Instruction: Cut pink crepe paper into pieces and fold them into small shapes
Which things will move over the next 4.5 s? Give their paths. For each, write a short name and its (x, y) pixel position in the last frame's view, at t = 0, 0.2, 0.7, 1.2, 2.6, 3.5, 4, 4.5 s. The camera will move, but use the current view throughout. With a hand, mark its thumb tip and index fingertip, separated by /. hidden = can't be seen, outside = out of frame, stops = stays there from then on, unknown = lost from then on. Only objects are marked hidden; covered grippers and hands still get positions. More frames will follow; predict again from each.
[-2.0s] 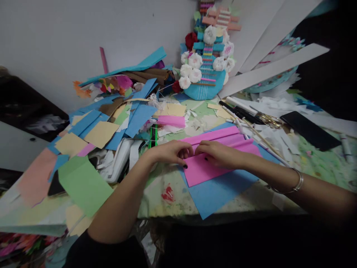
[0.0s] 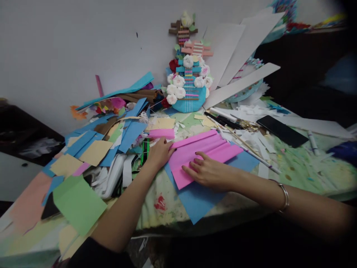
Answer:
pink crepe paper sheet: (202, 155) (201, 152) (200, 153) (199, 155) (202, 154) (190, 168) (192, 173) (193, 173)
left hand: (175, 148)/(173, 145) (173, 144)/(171, 147) (171, 143)/(169, 148) (174, 144)/(173, 146) (179, 158)/(182, 148) (188, 202)/(177, 202) (217, 195)/(209, 188) (220, 196)/(215, 189)
right hand: (199, 177)/(184, 168) (198, 169)/(192, 168) (191, 159)/(189, 161) (192, 160)/(182, 159) (193, 168)/(183, 157) (211, 180)/(200, 184) (211, 178)/(204, 182) (218, 181)/(204, 172)

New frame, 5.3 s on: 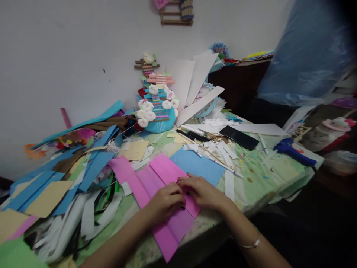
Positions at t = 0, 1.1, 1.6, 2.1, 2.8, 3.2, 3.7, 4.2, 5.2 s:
pink crepe paper sheet: (162, 197) (169, 194) (171, 202) (169, 202) (169, 200) (167, 202) (167, 204) (168, 203) (171, 202)
green utility knife: hidden hidden (107, 194) (114, 175) (206, 152) (229, 172) (243, 175) (263, 169) (194, 253)
left hand: (185, 201)/(186, 207) (183, 203)/(182, 206) (183, 205)/(189, 198) (184, 203)/(187, 201) (184, 209)/(180, 215) (182, 212)/(183, 218) (184, 213)/(185, 218) (184, 215)/(186, 217) (187, 208)/(192, 204)
right hand: (189, 193)/(178, 193) (184, 182)/(181, 184) (105, 200)/(108, 193) (106, 177)/(112, 176) (208, 160)/(203, 158) (228, 182)/(223, 175) (227, 191)/(232, 189) (251, 184)/(249, 177) outside

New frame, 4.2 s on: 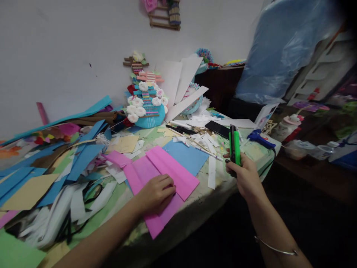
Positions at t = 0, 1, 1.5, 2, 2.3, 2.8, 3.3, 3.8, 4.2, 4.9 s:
pink crepe paper sheet: (159, 183) (162, 183) (164, 182) (168, 181) (168, 181) (163, 186) (160, 188) (160, 186) (162, 188) (164, 190)
green utility knife: (235, 148) (183, 221) (174, 219) (174, 218) (174, 218) (159, 235) (205, 215) (230, 206) (236, 220) (238, 217)
left hand: (173, 191)/(175, 194) (176, 186)/(181, 183) (177, 180)/(187, 182) (177, 180)/(190, 179) (179, 184)/(194, 177) (184, 188)/(191, 176) (181, 189)/(186, 179) (187, 199)/(187, 179) (188, 203)/(186, 180) (188, 202)/(187, 181)
right hand: (226, 159)/(225, 155) (177, 239)/(176, 238) (178, 240)/(174, 237) (178, 237)/(174, 234) (176, 238)/(173, 234) (162, 257)/(155, 252) (213, 240)/(198, 224) (234, 220)/(232, 242) (243, 233)/(227, 224) (249, 221)/(239, 235)

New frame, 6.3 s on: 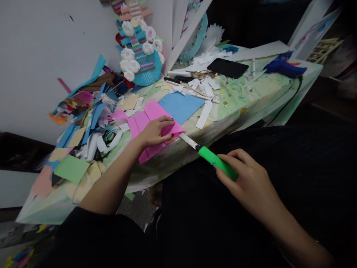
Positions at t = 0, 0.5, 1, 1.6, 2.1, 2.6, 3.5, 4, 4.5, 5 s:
green utility knife: (214, 161) (211, 163) (210, 165) (207, 163) (200, 153) (204, 148) (201, 143) (200, 138) (207, 137) (207, 137)
left hand: (173, 135)/(177, 125) (173, 135)/(177, 125) (171, 135)/(177, 124) (174, 137)/(177, 125) (173, 128)/(177, 121) (175, 131)/(178, 120) (178, 133)/(178, 119) (178, 133)/(174, 118) stops
right hand: (220, 168)/(217, 161) (217, 171)/(213, 165) (215, 172)/(212, 166) (212, 170)/(210, 165) (204, 160)/(204, 154) (209, 156)/(208, 149) (209, 155)/(201, 140) (206, 147)/(198, 135) (215, 145)/(204, 133) (214, 146)/(205, 133)

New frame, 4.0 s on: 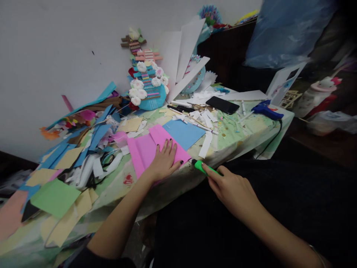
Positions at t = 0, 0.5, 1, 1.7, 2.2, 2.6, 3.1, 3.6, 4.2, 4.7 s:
green utility knife: (204, 168) (210, 168) (211, 168) (205, 162) (202, 160) (198, 157) (195, 153) (196, 152) (193, 149) (184, 144)
right hand: (210, 179)/(201, 165) (218, 177)/(208, 164) (218, 177)/(208, 164) (211, 171)/(203, 159) (209, 168)/(201, 157) (206, 165)/(199, 154) (202, 160)/(195, 149) (202, 159)/(195, 148) (197, 155)/(192, 145) (189, 148)/(183, 140)

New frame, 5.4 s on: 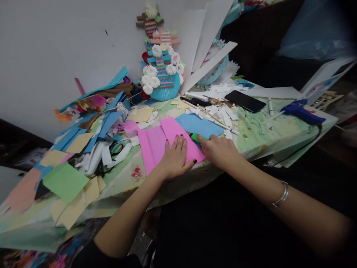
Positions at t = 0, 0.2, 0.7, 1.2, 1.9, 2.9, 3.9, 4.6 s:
green utility knife: (199, 139) (198, 138) (215, 142) (256, 188) (254, 226) (225, 219) (215, 216) (203, 212)
right hand: (203, 145)/(198, 134) (204, 144)/(197, 134) (221, 148)/(214, 139) (259, 191)/(245, 182) (252, 221)/(237, 205) (221, 218)/(210, 203) (210, 217)/(201, 197) (199, 213)/(196, 182)

